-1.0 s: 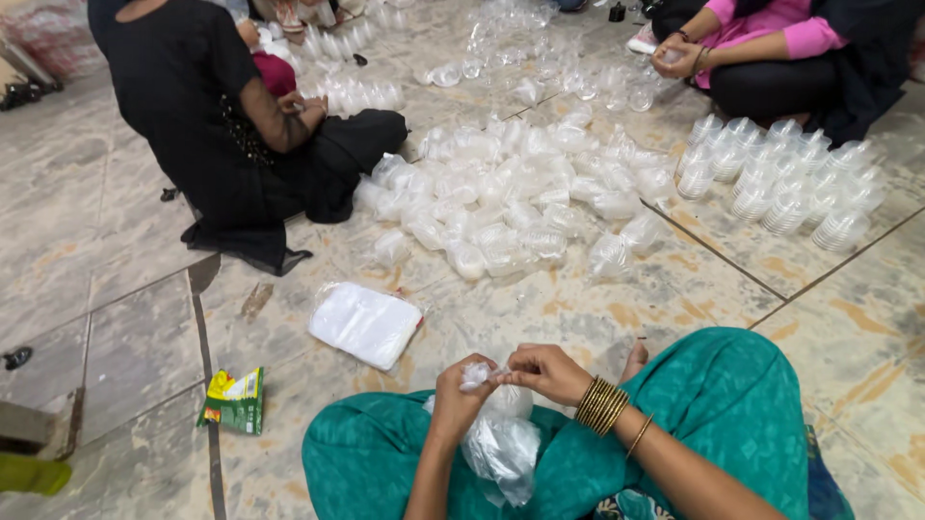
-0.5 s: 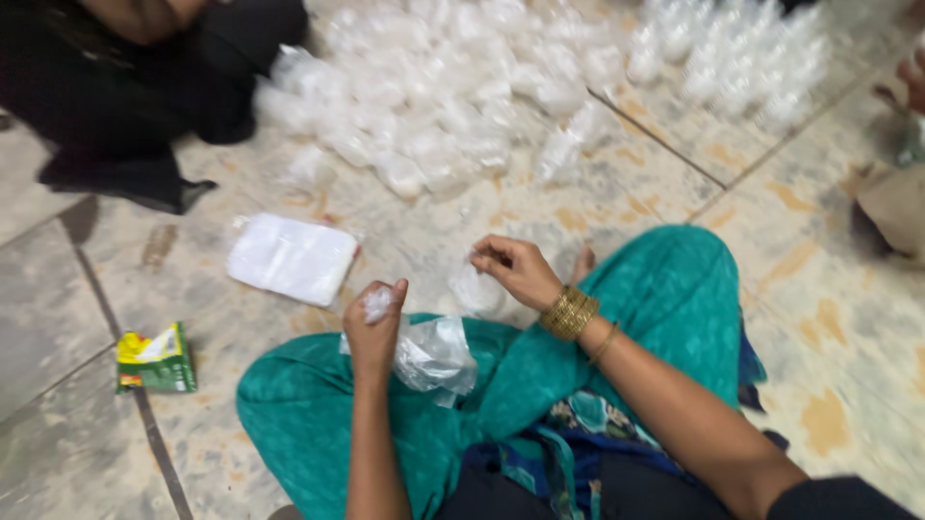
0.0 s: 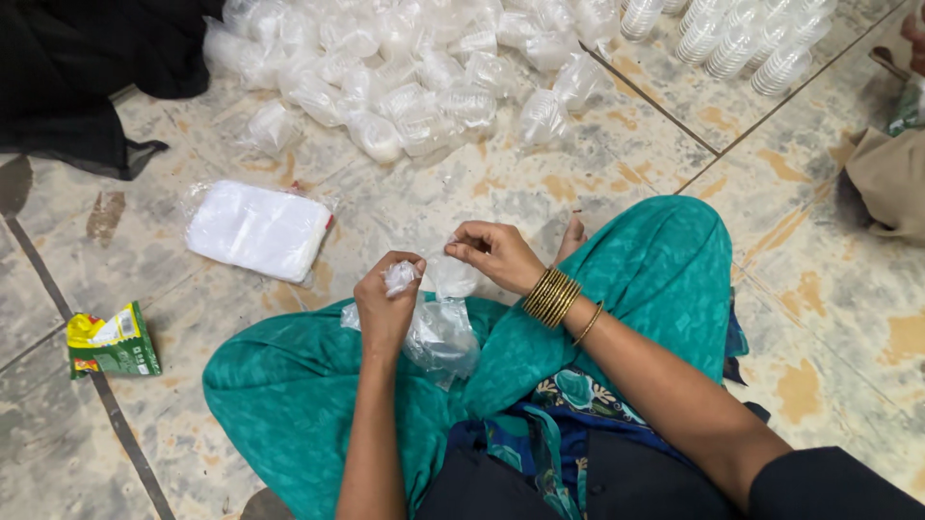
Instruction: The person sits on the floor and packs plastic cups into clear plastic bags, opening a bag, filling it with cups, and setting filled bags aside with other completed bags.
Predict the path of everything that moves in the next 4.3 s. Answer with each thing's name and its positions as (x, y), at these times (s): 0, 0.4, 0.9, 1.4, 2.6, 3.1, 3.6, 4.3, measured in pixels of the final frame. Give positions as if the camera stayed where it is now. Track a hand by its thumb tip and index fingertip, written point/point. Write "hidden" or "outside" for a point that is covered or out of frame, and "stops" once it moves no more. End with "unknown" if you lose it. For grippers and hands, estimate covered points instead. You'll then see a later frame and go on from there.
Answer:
crumpled bunch of clear plastic bags: (435, 332) (447, 342) (438, 339) (429, 347) (417, 354) (392, 322) (398, 381) (400, 372)
single clear plastic bag: (438, 264) (446, 263) (446, 266) (424, 286) (430, 292) (417, 264) (457, 357) (418, 259)
left hand: (423, 264)/(416, 260) (458, 287)/(442, 267) (430, 303)/(435, 279) (407, 326)/(424, 296) (399, 341)/(403, 300) (377, 292)/(380, 264) (388, 328)/(401, 298) (388, 282)/(389, 286)
right hand: (451, 251)/(454, 252) (450, 251)/(449, 253) (455, 241)/(451, 247) (459, 301)/(432, 278) (464, 295)/(464, 286) (455, 238)/(453, 237) (482, 276)/(477, 280) (463, 306)/(457, 298)

